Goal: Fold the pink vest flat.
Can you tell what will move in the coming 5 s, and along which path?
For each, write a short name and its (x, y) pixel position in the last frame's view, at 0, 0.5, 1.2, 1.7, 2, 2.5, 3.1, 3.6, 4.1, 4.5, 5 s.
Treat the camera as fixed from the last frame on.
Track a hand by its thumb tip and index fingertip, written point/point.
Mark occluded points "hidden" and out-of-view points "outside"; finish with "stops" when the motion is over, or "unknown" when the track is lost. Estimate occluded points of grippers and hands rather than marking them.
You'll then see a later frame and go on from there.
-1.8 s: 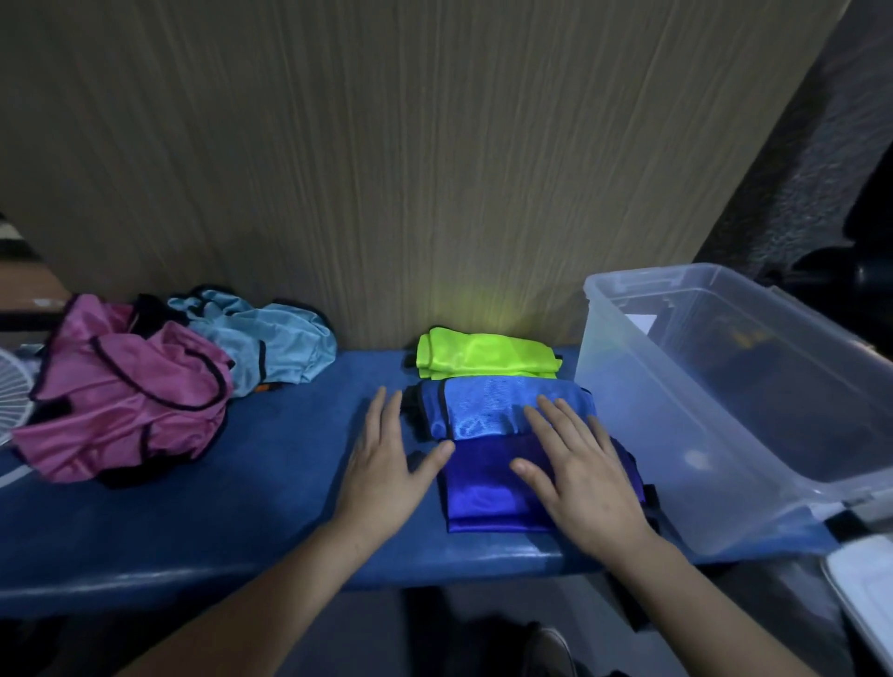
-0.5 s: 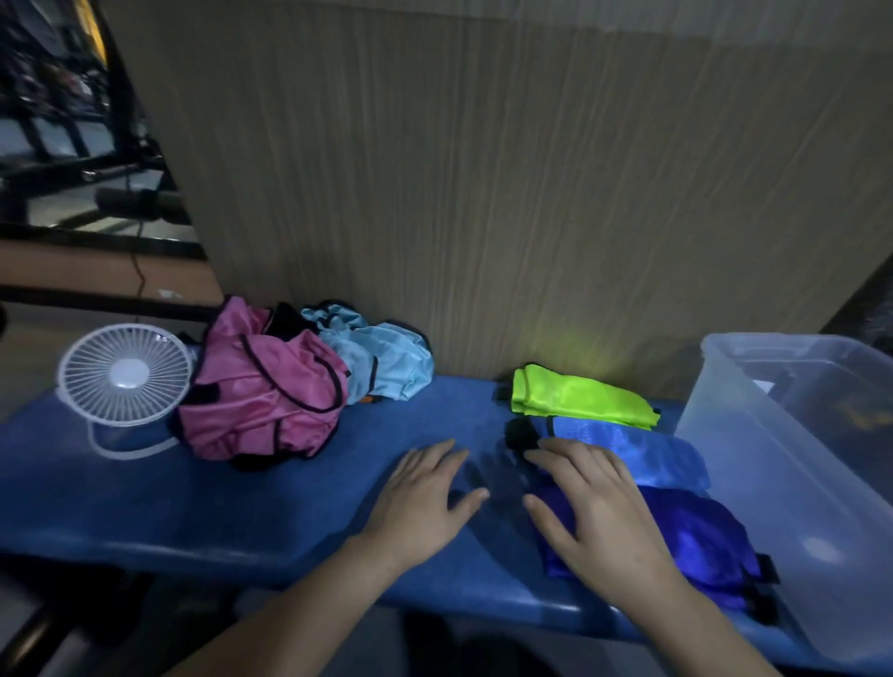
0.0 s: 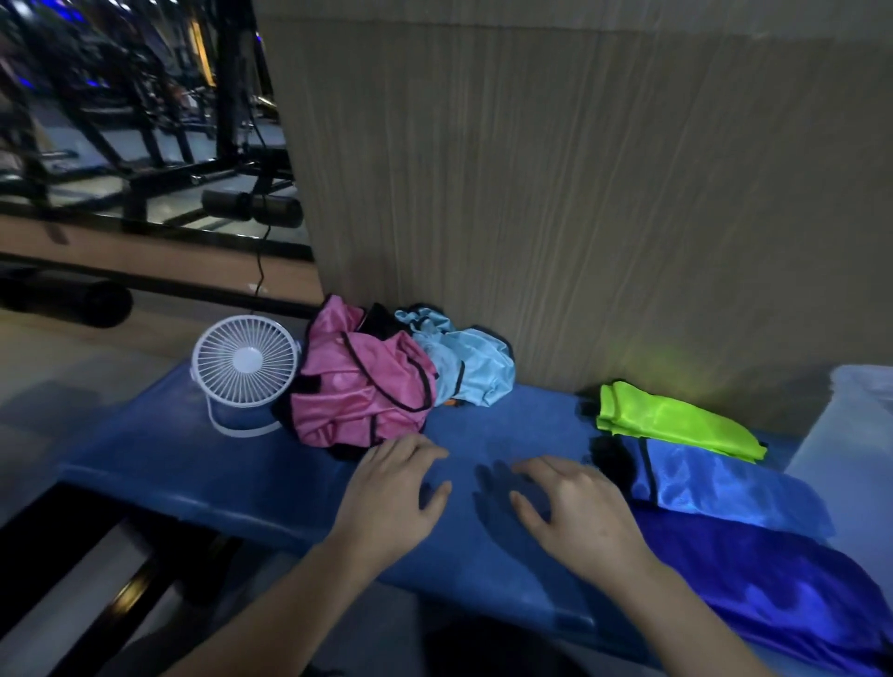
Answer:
pink vest: (360, 380) (364, 371) (382, 401) (473, 499) (493, 506) (494, 481) (502, 466) (478, 461) (490, 471) (531, 472) (525, 479)
left hand: (446, 484)/(443, 457) (382, 434)/(372, 393) (400, 448)/(399, 434) (396, 448)/(402, 431) (394, 424)/(377, 402) (383, 419)/(398, 383) (402, 450)/(400, 439) (381, 402)/(368, 400) (401, 415)/(419, 404) (453, 460)/(479, 423) (486, 514)/(488, 431)
right hand: (517, 497)/(517, 480) (417, 442)/(423, 408) (426, 451)/(425, 442) (579, 530)/(569, 525) (579, 569)/(592, 535) (457, 618)/(446, 557) (512, 552)/(509, 513) (606, 448)/(593, 433) (593, 473)/(583, 437) (481, 484)/(496, 457) (513, 494)/(505, 451)

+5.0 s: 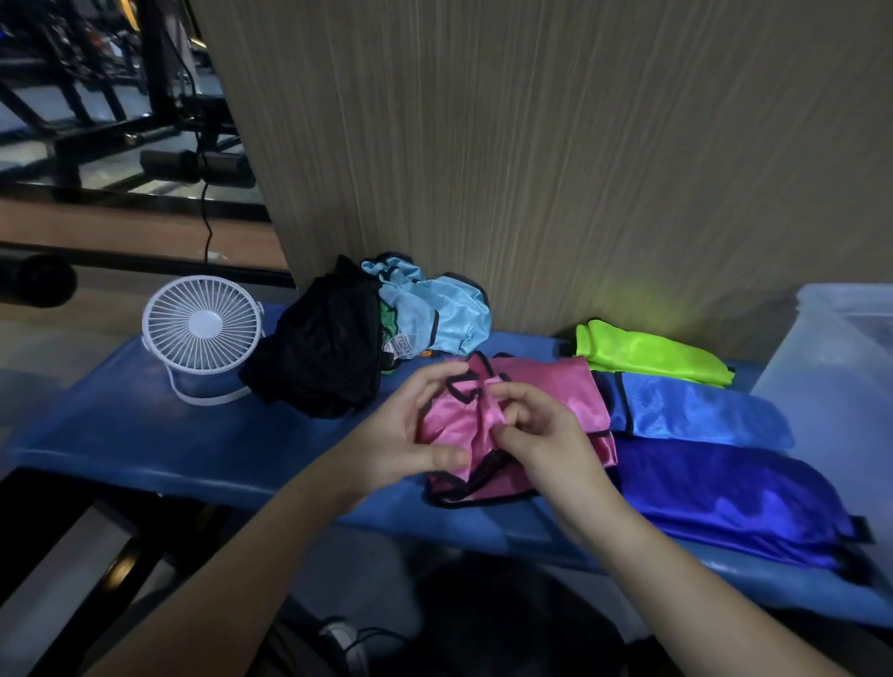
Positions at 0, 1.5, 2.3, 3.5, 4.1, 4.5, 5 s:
pink vest: (505, 419) (493, 444) hidden (516, 533) (523, 582) (544, 580) (526, 573)
left hand: (467, 454)/(465, 375) (411, 374)/(403, 362) unknown
right hand: (494, 434)/(484, 393) (567, 399)/(549, 371) unknown

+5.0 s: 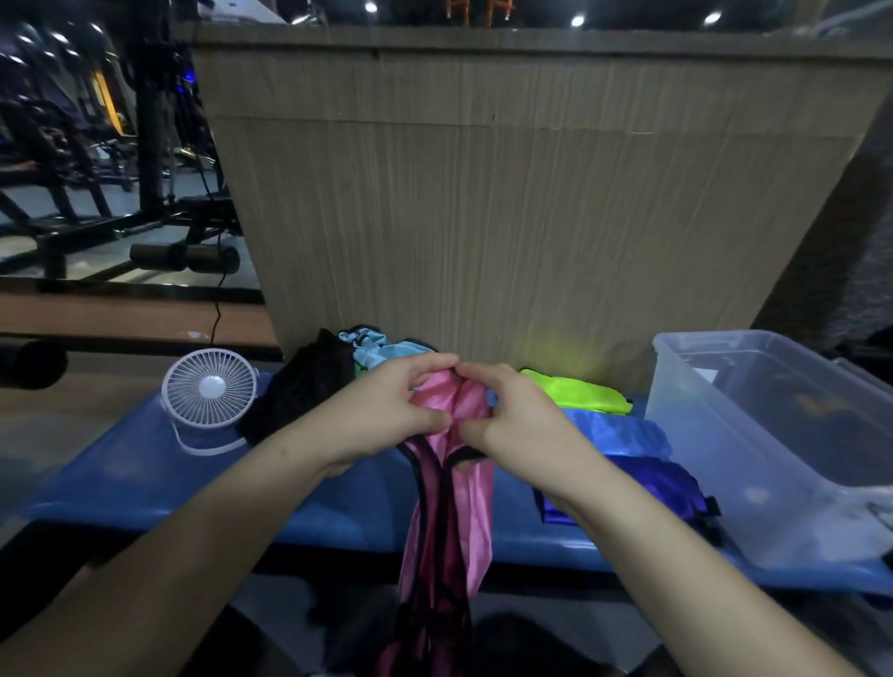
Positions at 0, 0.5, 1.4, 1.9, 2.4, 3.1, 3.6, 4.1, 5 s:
pink vest: (446, 510) (440, 528) (437, 518) (418, 512) (435, 488) (444, 383) (448, 346) (446, 398) (438, 488)
left hand: (444, 427)/(454, 360) (480, 423)/(467, 359) (389, 404)/(453, 348) (340, 360)/(350, 343) (329, 319)/(386, 324) (394, 166)/(427, 165) (415, 168)/(435, 171) (418, 236)/(443, 243) (394, 555)/(431, 572)
right hand: (456, 429)/(442, 366) (464, 431)/(447, 376) (444, 462)/(443, 427) (477, 459)/(488, 456) (484, 401)/(490, 411) (505, 296)/(526, 282) (494, 284)/(497, 276) (501, 325)/(503, 322) (513, 503)/(500, 492)

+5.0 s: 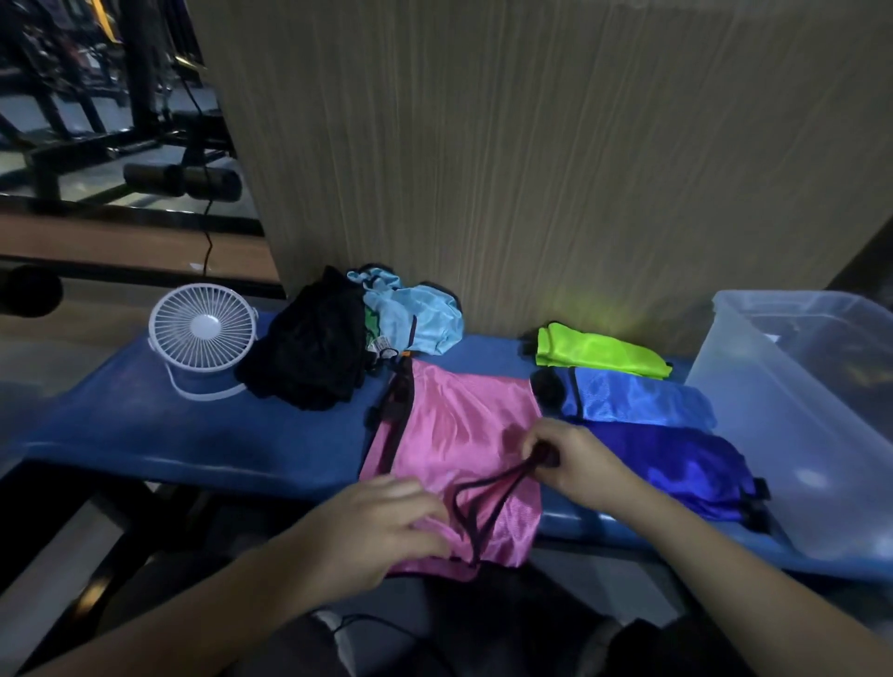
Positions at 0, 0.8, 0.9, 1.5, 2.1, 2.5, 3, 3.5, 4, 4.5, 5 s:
pink vest: (458, 454) (455, 463) (455, 465) (457, 438) (459, 421) (461, 424) (461, 460) (462, 469) (460, 469) (455, 472) (455, 426)
left hand: (408, 528)/(449, 549) (427, 378)/(431, 362) (419, 404)/(415, 363) (432, 340)/(421, 344) (443, 330)/(433, 320) (421, 353)/(418, 344) (392, 498)/(395, 495) (427, 450)/(424, 452) (439, 444)/(409, 393) (432, 437)/(420, 384) (424, 393)/(415, 378)
right hand: (539, 472)/(526, 460) (503, 392)/(497, 362) (497, 397)/(495, 371) (525, 358)/(527, 358) (517, 342)/(519, 339) (524, 371)/(521, 361) (527, 508)/(509, 489) (495, 460)/(505, 441) (483, 462)/(517, 417) (495, 443)/(494, 397) (492, 403)/(497, 393)

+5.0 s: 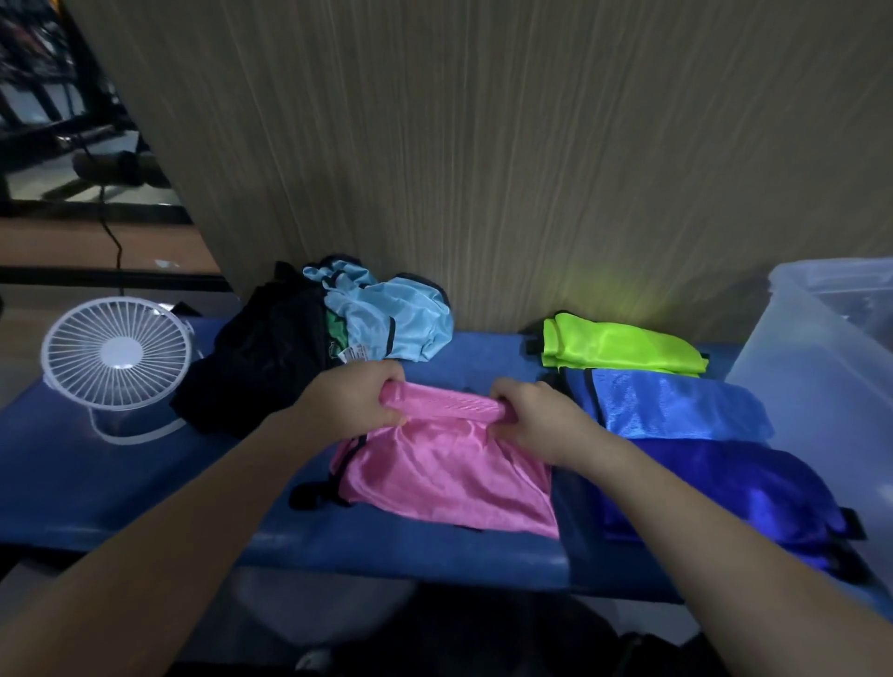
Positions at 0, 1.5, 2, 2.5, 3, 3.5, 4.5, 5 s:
pink vest: (446, 458) (438, 504) (435, 502) (435, 500) (446, 481) (447, 481) (450, 478) (462, 462)
left hand: (406, 418)/(394, 400) (401, 503)/(396, 491) (410, 507)/(410, 438) (406, 538)/(412, 455) (428, 512)/(426, 441) (426, 517)/(424, 446) (297, 437)/(266, 378) (356, 391)/(363, 349)
right hand: (492, 426)/(497, 413) (471, 542)/(476, 485) (458, 545)/(474, 464) (467, 538)/(475, 463) (461, 534)/(473, 454) (464, 528)/(473, 456) (397, 500)/(406, 444) (413, 496)/(422, 440)

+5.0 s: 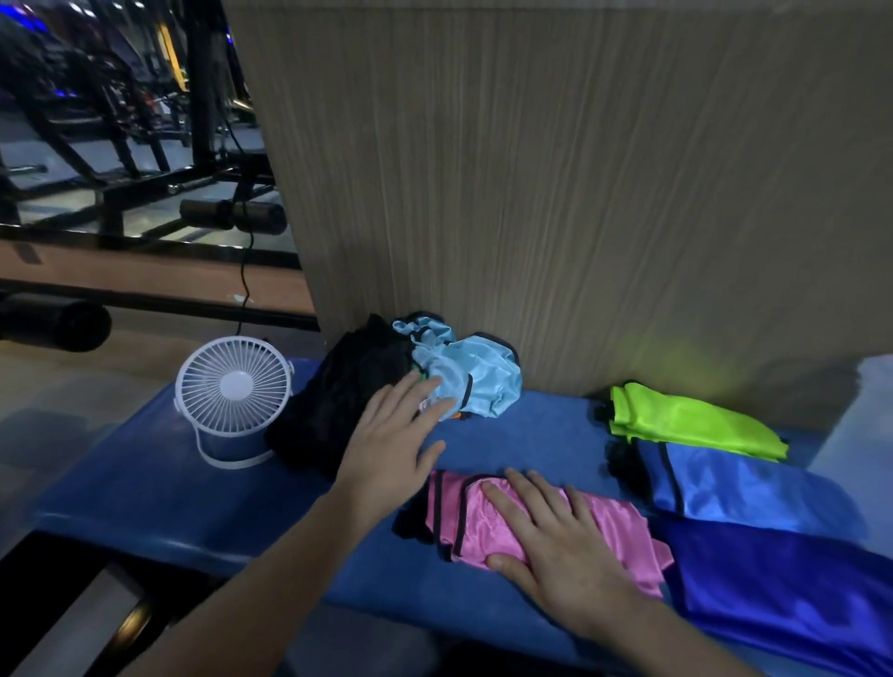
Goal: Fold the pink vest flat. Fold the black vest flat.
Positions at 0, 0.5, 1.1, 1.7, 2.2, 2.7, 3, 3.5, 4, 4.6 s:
pink vest: (530, 523) (532, 496) (526, 440) (537, 405) (547, 409) stops
black vest: (342, 391) (342, 391) (342, 391) (342, 391) (324, 394) (316, 400) (315, 394) (435, 509) (644, 673) (565, 588)
light blue vest: (467, 368) (451, 356) (396, 354) (412, 361) stops
left hand: (440, 441)/(448, 402) (497, 428)/(512, 401) (447, 400)/(461, 385) (458, 403)/(478, 373) (335, 465)/(318, 413) (321, 482)/(322, 467) (319, 467)/(322, 456) (393, 505)/(399, 500) outside/(646, 552) (572, 495)/(572, 420)
right hand: (490, 553)/(496, 497) (497, 513)/(499, 464) (497, 445)/(498, 406) (504, 413)/(500, 374) (405, 424)/(407, 401) (348, 424)/(365, 421) (350, 397)/(359, 403) (476, 455)/(499, 468) (774, 468)/(797, 499) (623, 530)/(613, 469)

